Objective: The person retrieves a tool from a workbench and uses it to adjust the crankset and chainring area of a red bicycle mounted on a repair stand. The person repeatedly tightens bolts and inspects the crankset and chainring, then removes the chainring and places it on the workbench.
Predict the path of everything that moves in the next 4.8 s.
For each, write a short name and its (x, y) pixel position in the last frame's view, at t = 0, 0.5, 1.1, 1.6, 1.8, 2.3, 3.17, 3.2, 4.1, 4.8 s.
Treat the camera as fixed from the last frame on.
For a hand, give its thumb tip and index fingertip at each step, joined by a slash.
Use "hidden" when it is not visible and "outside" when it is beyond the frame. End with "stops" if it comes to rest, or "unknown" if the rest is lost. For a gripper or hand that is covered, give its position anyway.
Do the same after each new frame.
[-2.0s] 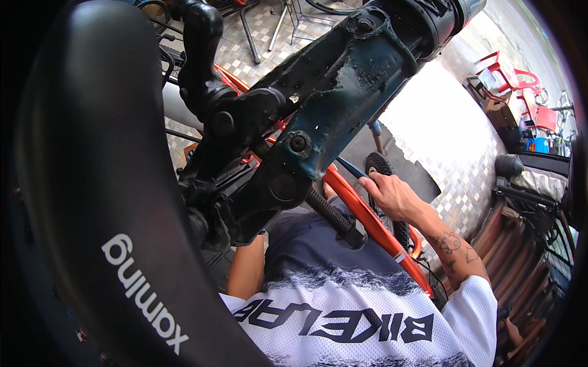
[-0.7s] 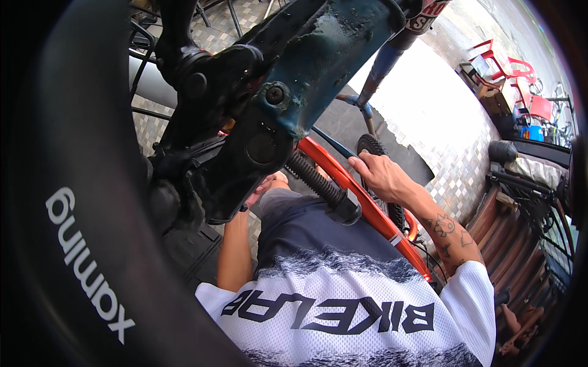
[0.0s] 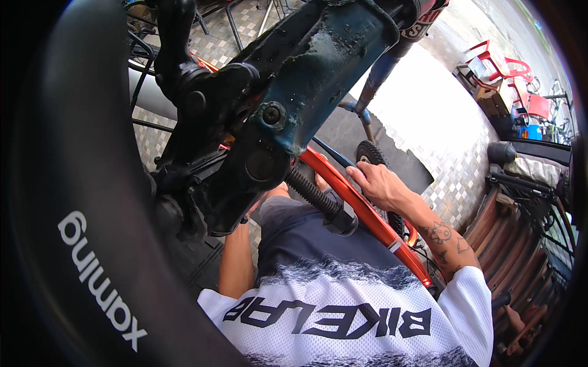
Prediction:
adjustable wrench with dark handle: (336, 157) (338, 156) (335, 157) (334, 156) (335, 156) (342, 154) (280, 204) (267, 205) hidden hidden
left hand: (262, 172)/(269, 159) (263, 170)/(269, 160) (258, 169)/(265, 161) (254, 164)/(259, 155) (260, 168)/(267, 160) (256, 158)/(259, 149) (301, 214)/(313, 196) (296, 208)/(309, 188) (170, 294)/(175, 302) (166, 252)/(164, 249)
right hand: (352, 170)/(361, 176) (353, 175)/(359, 174) (355, 181)/(350, 168) (355, 178)/(355, 173) (356, 180)/(353, 172) (367, 175)/(380, 183) (336, 215)/(340, 192) (318, 219)/(319, 194) (303, 194)/(305, 186) (401, 122)/(402, 122)

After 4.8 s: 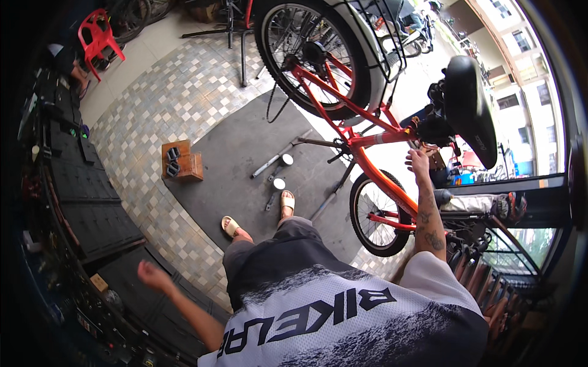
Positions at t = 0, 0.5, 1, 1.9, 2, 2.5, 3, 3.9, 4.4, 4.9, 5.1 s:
black crankset with chainring: (344, 147) (335, 151) (332, 152) (327, 153) (326, 154) (328, 155) (329, 157) (331, 161) (345, 154) (355, 153) (356, 153)
left hand: (144, 263)/(141, 260) (336, 165)/(330, 153) (323, 163)/(317, 160) (321, 161)/(317, 160) (323, 160)/(318, 158) (323, 157)/(320, 155) (325, 158)/(323, 156) (330, 166)/(332, 172) (336, 154)/(343, 172) (335, 153)/(346, 167) (336, 152)/(345, 167)
right hand: (411, 150)/(408, 152) (361, 139)/(354, 134) (348, 142)/(342, 141) (350, 137)/(346, 134) (352, 136)/(351, 130) (366, 114)/(365, 108) (369, 99)/(361, 95) (364, 102)/(363, 97) (369, 119)/(369, 113) (378, 127)/(375, 126) (374, 124)/(376, 127)

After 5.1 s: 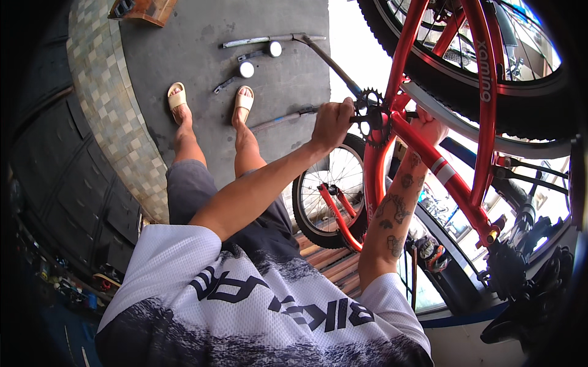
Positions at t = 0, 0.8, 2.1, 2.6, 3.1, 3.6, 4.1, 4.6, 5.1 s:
left hand: (351, 98)/(344, 123) (345, 88)/(340, 115) (349, 94)/(343, 122) (350, 91)/(343, 120) (350, 89)/(346, 117) (351, 90)/(344, 117) (348, 90)/(354, 93) (355, 66)/(342, 48) (357, 110)/(345, 119)
right hand: (421, 107)/(421, 113) (479, 104)/(473, 99) (455, 89)/(445, 88) (462, 92)/(453, 101) (472, 98)/(460, 101) (472, 102)/(459, 101) (476, 126)/(463, 120) (477, 128)/(465, 118) (502, 150)/(490, 132)

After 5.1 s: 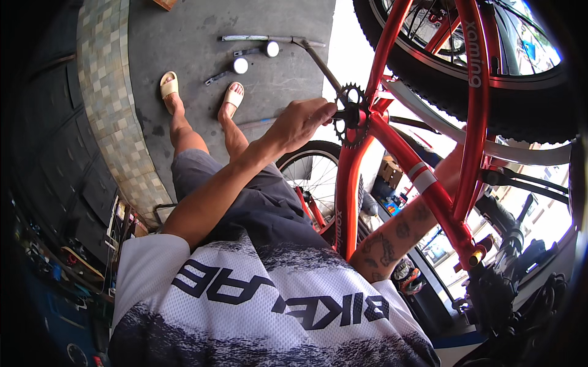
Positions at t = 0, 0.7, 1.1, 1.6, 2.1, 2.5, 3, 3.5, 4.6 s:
small metal ring nut: hidden hidden hidden (405, 193) (259, 155) (67, 165) hidden hidden hidden
left hand: (335, 107)/(323, 118) (338, 118)/(315, 124) (335, 119)/(312, 118) (333, 118)/(323, 102) (230, 156)/(256, 153) (62, 173)/(74, 149) unknown
right hand: (493, 166)/(481, 146) (399, 131)/(395, 142) (405, 132)/(395, 143) (410, 198)/(402, 182) (237, 171)/(263, 143) (72, 187)/(50, 163) (108, 93)/(121, 65) (358, 303)/(371, 304) (323, 114)/(313, 97)

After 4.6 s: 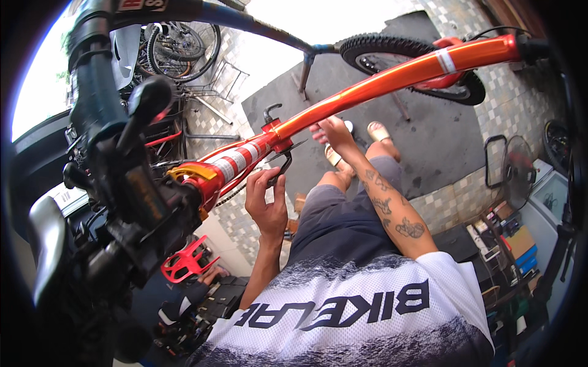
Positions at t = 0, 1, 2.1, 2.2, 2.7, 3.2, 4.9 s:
black crankset with chainring: (283, 152) (284, 163) (286, 172) (289, 170) (287, 169) (282, 171) (285, 154)
left hand: (282, 177)/(277, 170) (282, 176)/(292, 173) (292, 172)/(299, 176) (293, 175)/(300, 179) (290, 175)/(297, 181) (277, 188)/(275, 195) (300, 142)/(304, 146)
right hand: (318, 114)/(313, 122) (272, 97)/(268, 105) (283, 83)/(273, 92) (281, 83)/(270, 94) (287, 74)/(269, 82) (337, 149)/(338, 161) (212, 129)/(228, 121)

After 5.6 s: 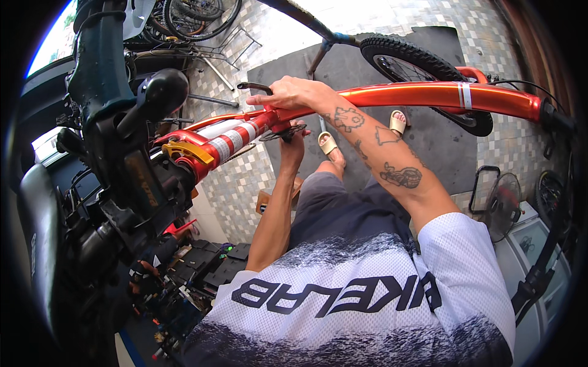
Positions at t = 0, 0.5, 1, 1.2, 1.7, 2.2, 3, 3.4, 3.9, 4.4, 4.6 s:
left hand: (301, 124)/(304, 124) (305, 125)/(303, 129) (299, 134)/(294, 133) (299, 131)/(295, 129) (277, 145)/(266, 137) (265, 156)/(269, 154) (287, 157)/(282, 167) (286, 152)/(274, 164) (285, 154)/(274, 166) (274, 157)/(270, 170) (273, 157)/(269, 168)
right hand: (267, 105)/(253, 101) (239, 92)/(255, 81) (247, 82)/(256, 83) (236, 92)/(253, 87) (291, 79)/(295, 73) (287, 90)/(284, 91) (280, 93)/(283, 100) (274, 86)/(279, 93) (270, 89)/(278, 92) (276, 87)/(282, 87) (275, 84)/(280, 85)

